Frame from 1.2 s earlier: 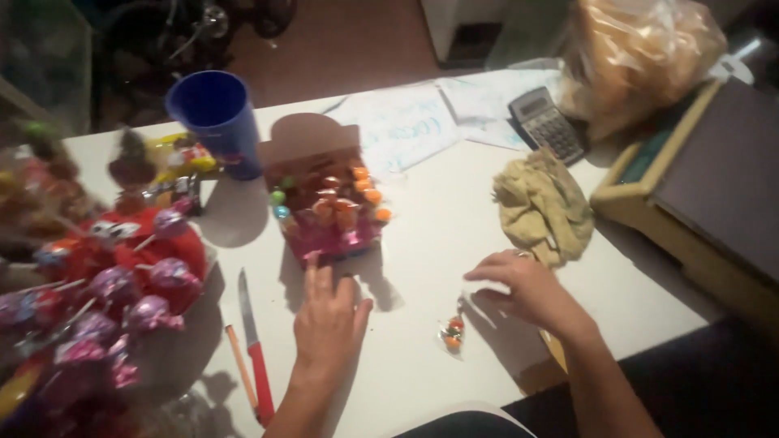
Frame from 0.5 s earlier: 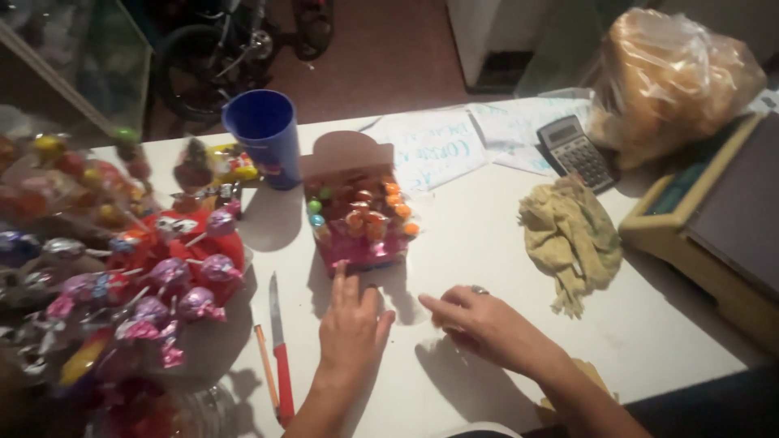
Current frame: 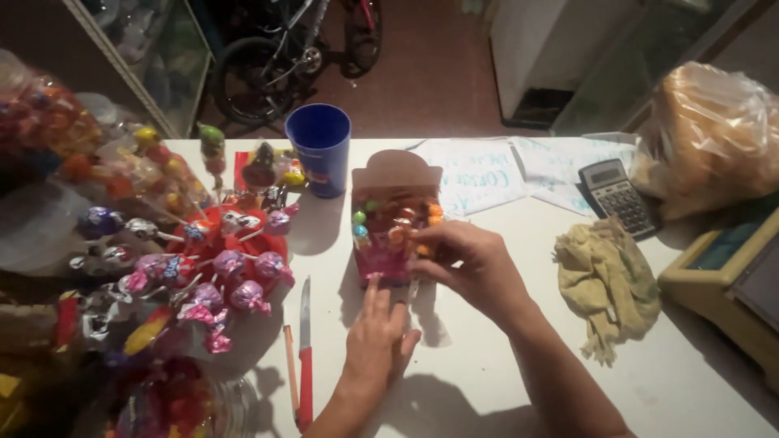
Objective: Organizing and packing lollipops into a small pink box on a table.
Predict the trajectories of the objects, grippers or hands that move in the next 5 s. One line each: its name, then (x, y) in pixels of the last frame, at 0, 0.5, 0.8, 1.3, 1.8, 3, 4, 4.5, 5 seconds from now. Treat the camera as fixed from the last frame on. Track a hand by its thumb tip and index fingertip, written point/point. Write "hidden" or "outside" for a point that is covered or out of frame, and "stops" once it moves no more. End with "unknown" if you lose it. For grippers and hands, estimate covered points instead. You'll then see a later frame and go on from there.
orange and green lollipop in clear wrapper: (422, 253) (433, 216) (477, 220) (444, 236) (447, 224) (440, 225) (438, 224) stops
right hand: (411, 270)/(411, 243) (430, 237)/(431, 205) (479, 235)/(478, 204) (440, 243)/(438, 232) (447, 227)/(452, 220) (444, 227)/(446, 222) (436, 227)/(444, 222) (436, 226)/(442, 219) (433, 226)/(437, 218)

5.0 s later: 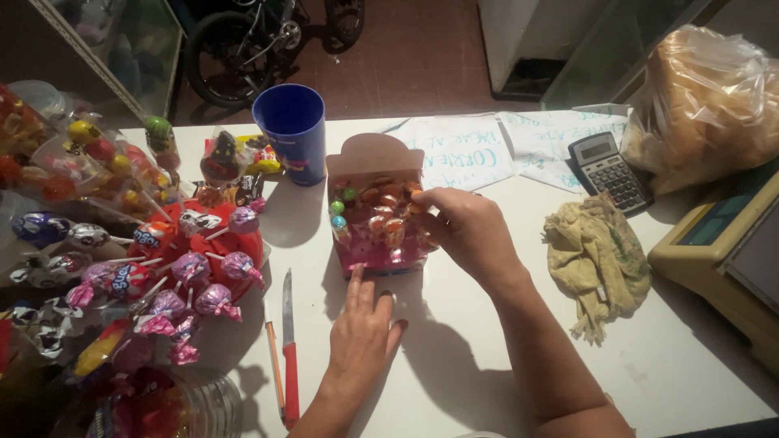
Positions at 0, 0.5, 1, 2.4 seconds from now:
right hand: (415, 213)/(420, 205) (413, 216)/(410, 201) (406, 219)/(415, 223) (361, 220)/(358, 209)

